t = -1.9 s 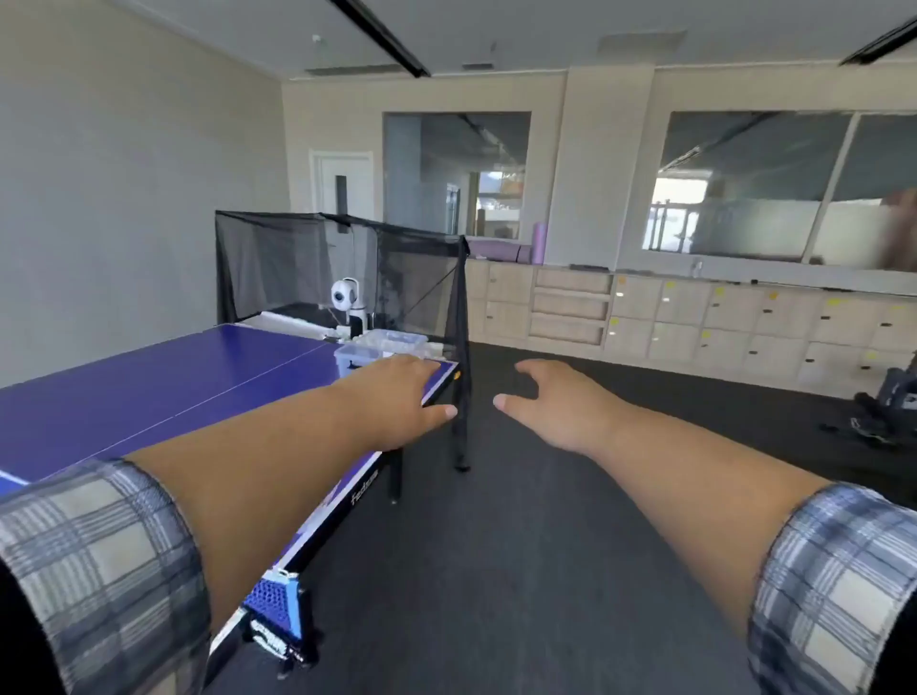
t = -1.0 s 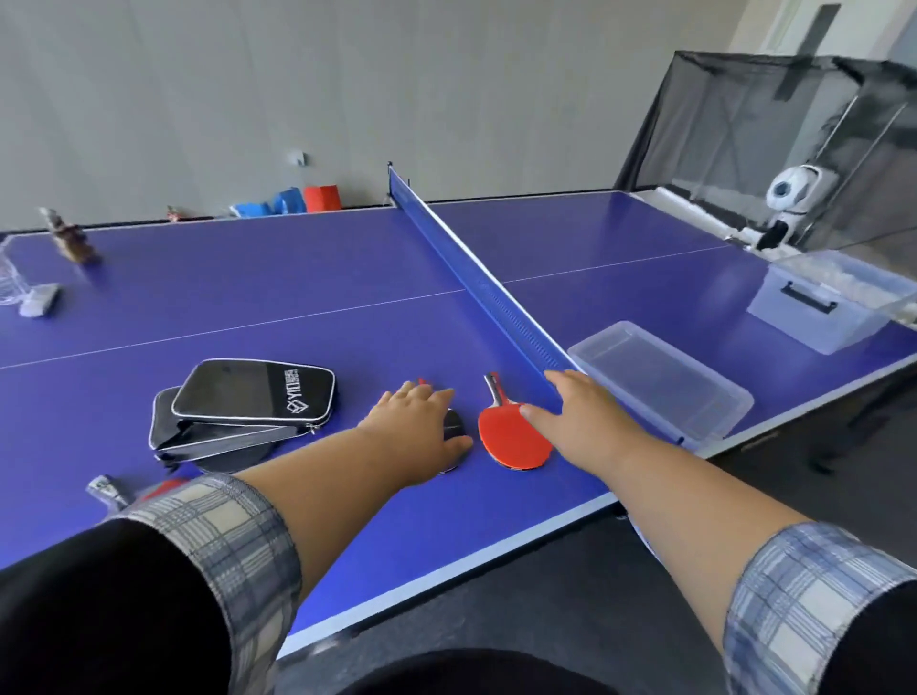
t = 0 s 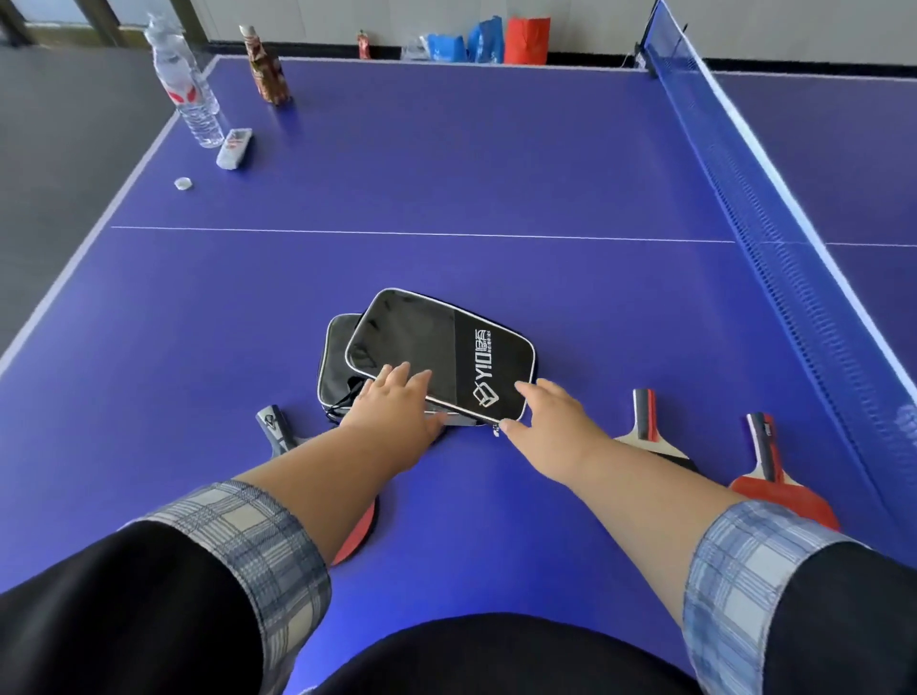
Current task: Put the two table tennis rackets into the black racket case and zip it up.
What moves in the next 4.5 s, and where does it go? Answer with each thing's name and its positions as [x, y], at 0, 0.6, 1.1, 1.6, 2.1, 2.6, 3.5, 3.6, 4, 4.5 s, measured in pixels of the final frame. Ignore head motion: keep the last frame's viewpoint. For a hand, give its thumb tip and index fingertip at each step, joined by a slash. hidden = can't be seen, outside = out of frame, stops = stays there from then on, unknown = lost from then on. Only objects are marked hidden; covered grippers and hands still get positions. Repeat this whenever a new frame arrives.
black racket case with clear window: [441, 357] [447, 356] [470, 406] [532, 556] [553, 573] [531, 573] [510, 631] [500, 632] [449, 601] [477, 583]
left hand: [444, 408]/[424, 364] [382, 358]/[358, 331] [391, 393]/[375, 405] [456, 550]/[413, 540] [489, 545]/[446, 484] [535, 628]/[475, 592] [532, 673]/[466, 584] [481, 685]/[435, 588] [306, 678]/[314, 587] [333, 642]/[346, 601]
right hand: [502, 417]/[522, 379] [499, 379]/[527, 358] [544, 415]/[584, 390] [608, 574]/[620, 550] [629, 660]/[633, 632] [612, 634]/[620, 620] outside/[498, 655] [488, 693]/[453, 664] [340, 687]/[342, 613] [385, 655]/[403, 588]

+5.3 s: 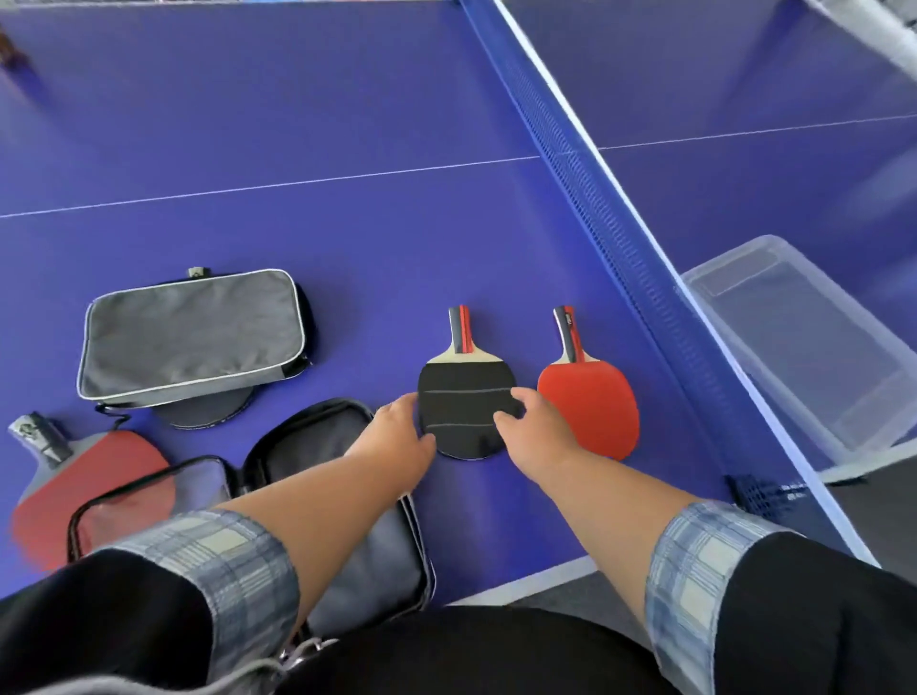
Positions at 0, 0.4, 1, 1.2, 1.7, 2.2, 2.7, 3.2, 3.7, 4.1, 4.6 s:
black racket with red-striped handle: [467, 397] [470, 398] [418, 434] [393, 472] [328, 452] [332, 486] [323, 499] [354, 578] stops
red racket with gray handle: [89, 492] [89, 492] [89, 492] [89, 492] [89, 492] [89, 492] [89, 492] [89, 492] [89, 501] [3, 507] [6, 522]
left hand: [426, 433]/[426, 406] [443, 416]/[428, 413] [390, 418]/[393, 380] [363, 446]/[374, 402] [281, 508]/[287, 490] [277, 540]/[277, 537] [294, 535]/[276, 507] [200, 523]/[186, 502] [25, 563]/[26, 554] outside outside
right hand: [499, 411]/[506, 393] [496, 387]/[515, 365] [446, 352]/[467, 301] [389, 431]/[378, 390] [374, 435]/[371, 428] [376, 495]/[372, 476] [338, 499]/[326, 453] [240, 482]/[233, 465] [98, 475]/[142, 438] [14, 473]/[63, 439] outside/[50, 445]

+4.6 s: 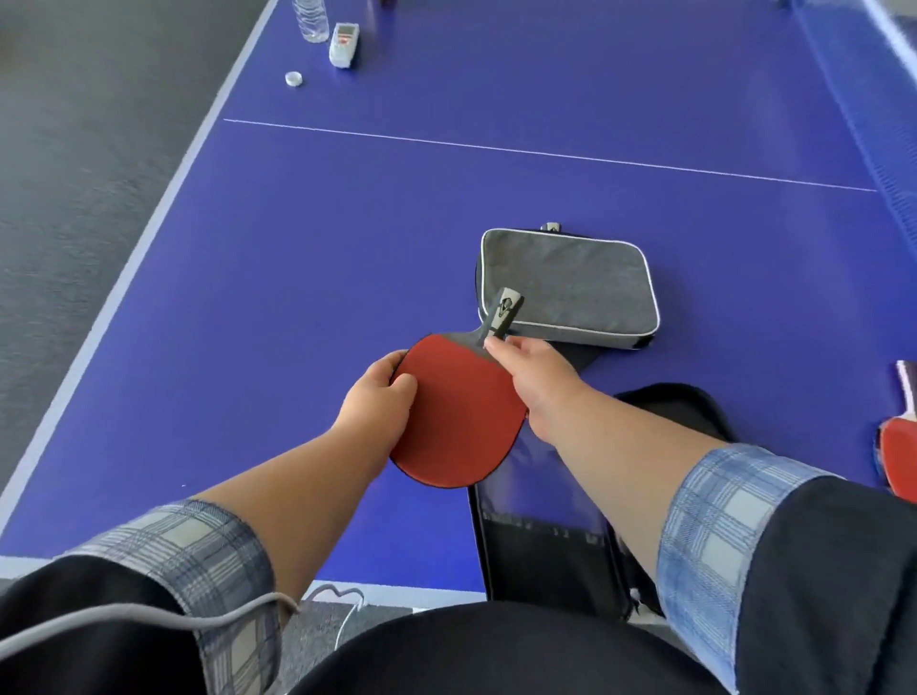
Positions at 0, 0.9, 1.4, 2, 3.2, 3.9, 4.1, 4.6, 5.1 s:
black racket case with clear window: [609, 516] [609, 516] [609, 516] [609, 516] [609, 516] [626, 503] [635, 509] [660, 487] [643, 491]
red racket with gray handle: [461, 401] [680, 467] [683, 476] [686, 478] [693, 468] stops
left hand: [405, 381]/[420, 349] [632, 428]/[609, 400] [646, 415]/[629, 390] [645, 426]/[622, 393] [567, 481]/[545, 437] [491, 515]/[464, 490] [508, 485]/[501, 494] [701, 479]/[697, 486] [738, 516]/[750, 492]
right hand: [480, 335]/[483, 348] [790, 513]/[786, 514] [740, 548]/[734, 515] [725, 532]/[726, 514] [792, 557]/[765, 516] [515, 606]/[527, 515] [487, 598]/[505, 508] [733, 570]/[742, 569] [777, 548]/[780, 553]

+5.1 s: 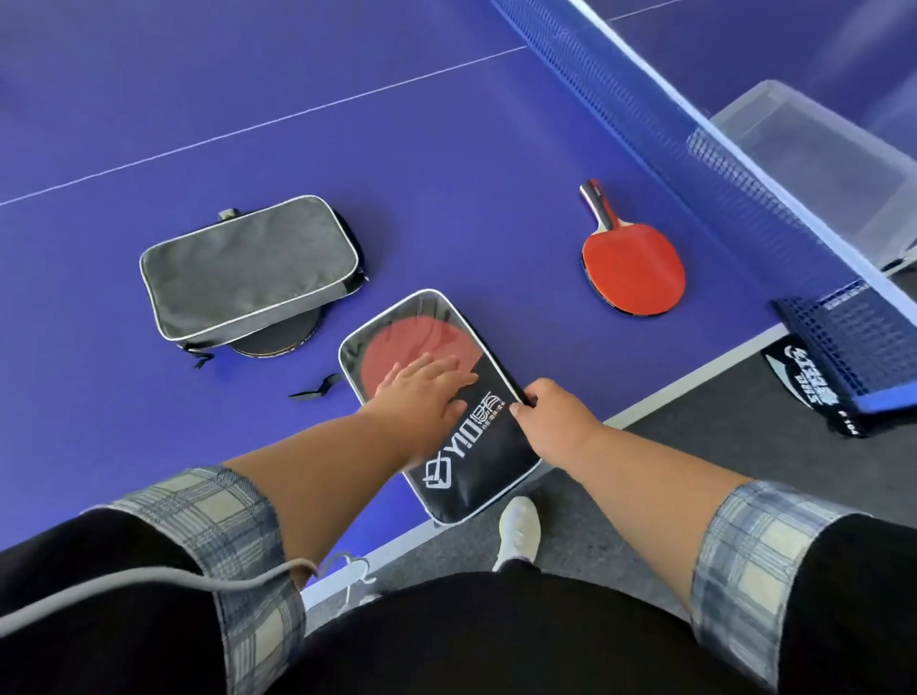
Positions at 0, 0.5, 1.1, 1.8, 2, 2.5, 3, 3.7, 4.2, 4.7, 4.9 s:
black racket case with clear window: [441, 408] [447, 394] [467, 345] [466, 332] [465, 334] [461, 342] [466, 341] [466, 340] [509, 380] stops
red racket with gray handle: [423, 365] [423, 365] [436, 334] [434, 321] [434, 324] [433, 324] [430, 323] [426, 330] [472, 398] stops
left hand: [461, 396]/[472, 368] [467, 383]/[468, 342] [480, 324]/[465, 289] [494, 338]/[504, 308] [493, 336]/[494, 301] [489, 339]/[494, 306] [489, 336]/[491, 301] [486, 315]/[445, 270] [442, 333]/[432, 345] [447, 323]/[452, 330] [439, 327]/[446, 331]
right hand: [513, 401]/[523, 403] [506, 360]/[507, 356] [542, 289]/[547, 268] [554, 400]/[555, 415] [575, 394]/[583, 407] [583, 293]/[590, 302] [513, 259]/[522, 259] [500, 296]/[501, 273] [465, 330]/[473, 296] stops

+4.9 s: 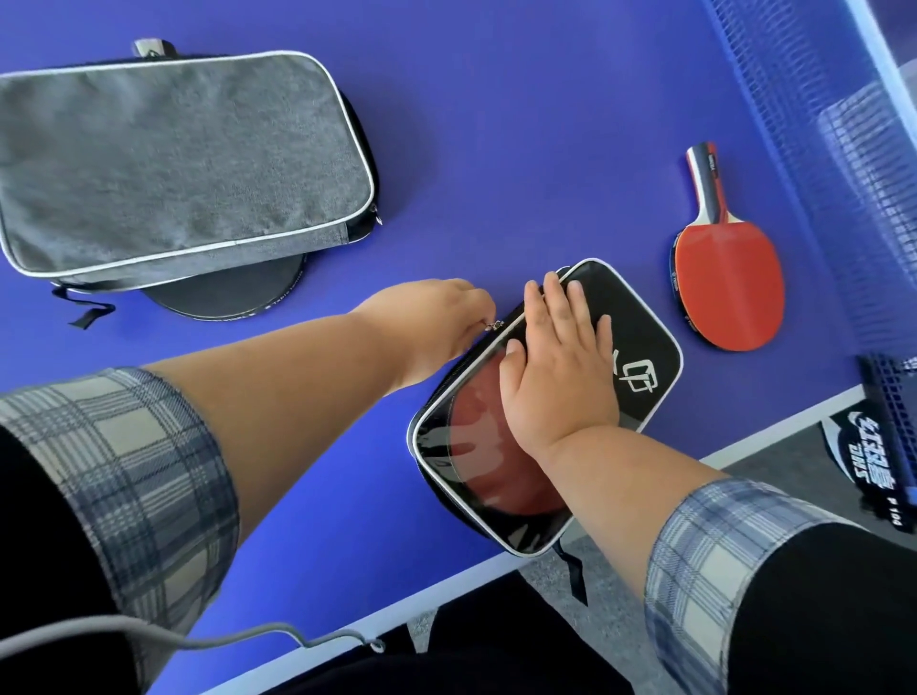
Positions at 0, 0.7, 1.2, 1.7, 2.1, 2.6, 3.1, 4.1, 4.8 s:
black racket case with clear window: [545, 407] [544, 407] [544, 408] [544, 408] [546, 408] [545, 409] [546, 406] [538, 399] [525, 376]
red racket with gray handle: [513, 440] [511, 442] [512, 441] [512, 441] [511, 442] [510, 442] [512, 443] [499, 423] [473, 389]
left hand: [475, 322]/[481, 325] [494, 325]/[492, 323] [506, 307]/[508, 320] [488, 309]/[506, 314] [518, 319]/[505, 326] [513, 305]/[515, 309] [448, 324]/[463, 335] [379, 375]/[372, 381] [414, 507]/[409, 507]
right hand: [519, 340]/[535, 284] [521, 340]/[539, 284] [521, 341]/[541, 284] [521, 339]/[544, 284] [521, 340]/[546, 283] [522, 342]/[551, 284] [520, 339]/[519, 288] [452, 420]/[439, 343] [422, 396]/[428, 313]

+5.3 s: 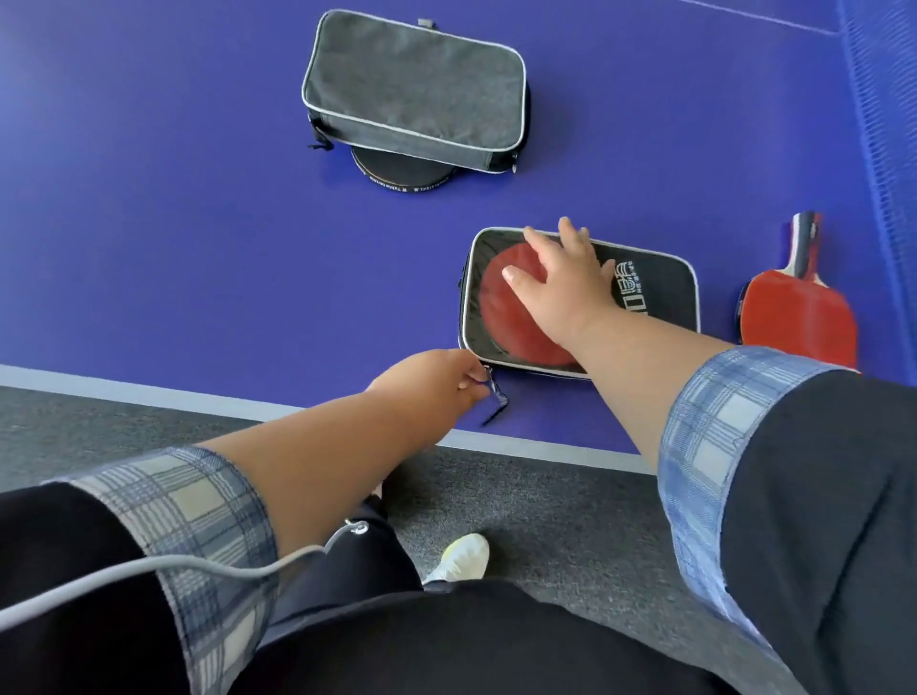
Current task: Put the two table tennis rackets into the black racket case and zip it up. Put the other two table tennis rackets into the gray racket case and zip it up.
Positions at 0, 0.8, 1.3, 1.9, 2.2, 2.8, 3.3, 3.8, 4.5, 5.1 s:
black racket case with clear window: [577, 305] [574, 304] [703, 146] [691, 156] stops
red racket with gray handle: [534, 304] [543, 300] [664, 143] stops
gray fabric racket case: [415, 90] [415, 90] [415, 90] [415, 90] [415, 90] [424, 95] [495, 235] [522, 308] [525, 308] [519, 297]
left hand: [482, 384]/[479, 377] [510, 300]/[486, 273] [631, 134]/[629, 119] [609, 134]/[589, 81] [388, 58]/[378, 19] [304, 91]/[322, 98] [370, 211]/[389, 202] [462, 253]/[449, 193] [484, 324]/[460, 290] [484, 322]/[451, 301]
right hand: [507, 267]/[529, 231] [646, 321]/[660, 315] [767, 173]/[773, 166] [699, 149]/[741, 126] [544, 97]/[561, 85] [510, 145]/[499, 131] [578, 298]/[595, 264] [575, 428]/[579, 435] [585, 355]/[598, 337] [583, 315]/[576, 326]

